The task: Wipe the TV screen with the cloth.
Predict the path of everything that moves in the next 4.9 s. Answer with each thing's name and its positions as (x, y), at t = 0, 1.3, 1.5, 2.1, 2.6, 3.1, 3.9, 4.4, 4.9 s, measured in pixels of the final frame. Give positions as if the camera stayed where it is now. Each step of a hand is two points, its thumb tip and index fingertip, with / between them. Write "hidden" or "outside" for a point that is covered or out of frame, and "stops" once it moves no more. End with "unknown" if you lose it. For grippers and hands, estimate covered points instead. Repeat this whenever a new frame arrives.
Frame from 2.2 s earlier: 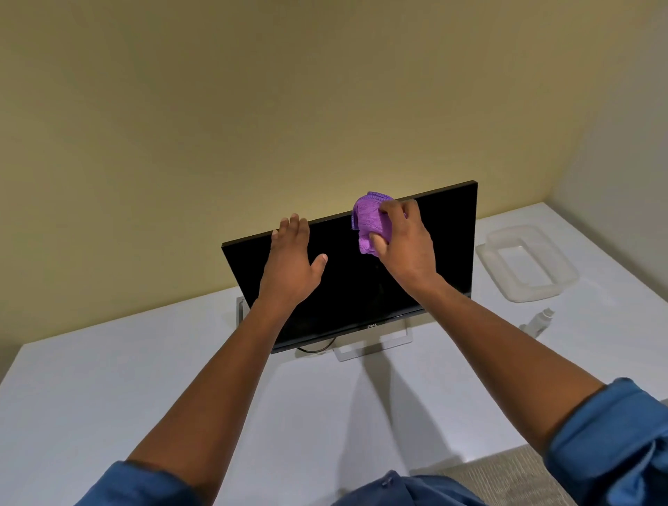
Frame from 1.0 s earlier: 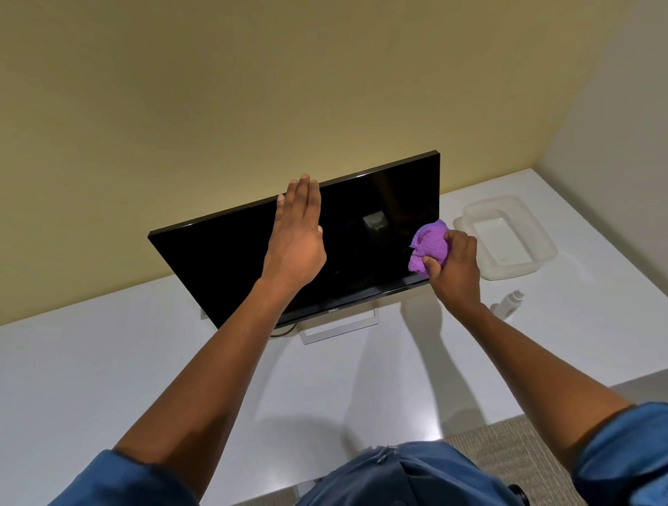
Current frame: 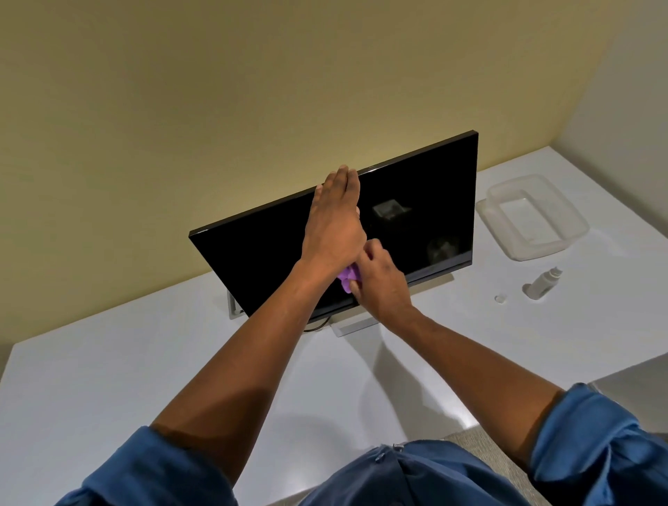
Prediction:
purple cloth: (350, 275) (405, 281) (374, 292) (247, 305) (306, 238) (439, 220) (288, 319) (273, 301) (320, 316)
left hand: (349, 209)/(348, 166) (263, 224)/(254, 207) (219, 228)/(225, 224) (186, 249)/(201, 226) (211, 248)/(208, 227) (240, 256)/(214, 222) (216, 276)/(211, 226) (219, 276)/(216, 244) (313, 319)/(304, 299)
right hand: (352, 279)/(358, 250) (402, 284)/(425, 273) (370, 294)/(394, 285) (240, 319)/(259, 298) (314, 254)/(323, 226) (435, 232)/(460, 215) (283, 310)/(300, 304) (281, 298)/(276, 293) (337, 299)/(318, 304)

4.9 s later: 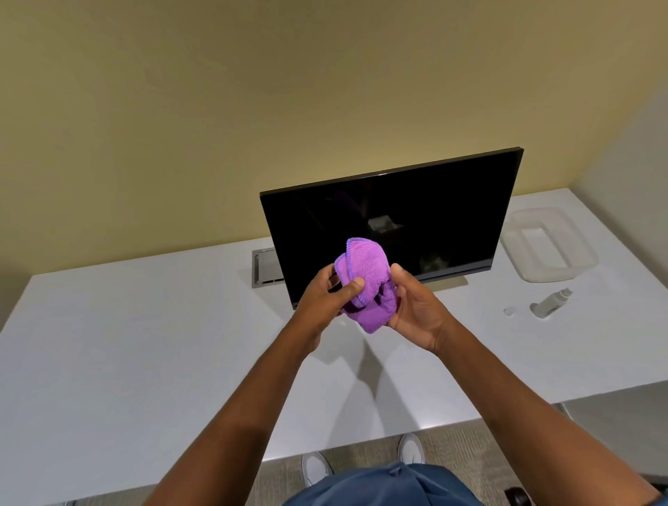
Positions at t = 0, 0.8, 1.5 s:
purple cloth: (366, 283) (437, 273) (449, 302)
left hand: (363, 281)/(352, 266) (412, 291)/(419, 260) (434, 304)/(445, 295)
right hand: (386, 269)/(363, 274) (446, 282)/(448, 263) (447, 301)/(451, 288)

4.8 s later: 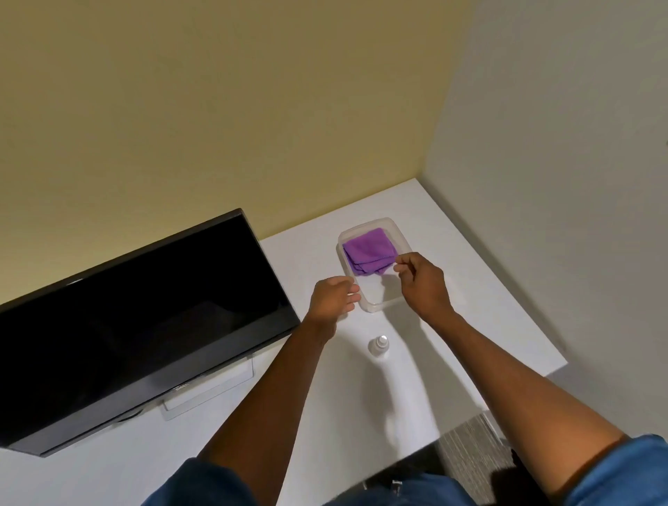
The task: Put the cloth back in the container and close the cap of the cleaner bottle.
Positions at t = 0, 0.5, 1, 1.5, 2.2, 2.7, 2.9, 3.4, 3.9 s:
small white spray bottle: (379, 345) (379, 345) (379, 345) (384, 336) (379, 321) (377, 300) (377, 302) (369, 278) (392, 272)
small clear bottle cap: hidden hidden (350, 359) (352, 329) (366, 306) (370, 283) (369, 286) (363, 260) (394, 257)
left hand: (350, 285)/(354, 284) (349, 356)/(352, 339) (351, 361)/(354, 352) (357, 324)/(359, 323) (373, 311)/(368, 295) (377, 302)/(365, 265) (377, 303)/(364, 266) (372, 276)/(356, 248) (392, 277)/(394, 257)
right hand: (409, 271)/(398, 265) (395, 367)/(395, 348) (376, 364)/(375, 336) (374, 347)/(377, 336) (371, 338)/(380, 329) (367, 312)/(370, 305) (366, 311)/(366, 303) (371, 292)/(368, 263) (396, 264)/(392, 256)

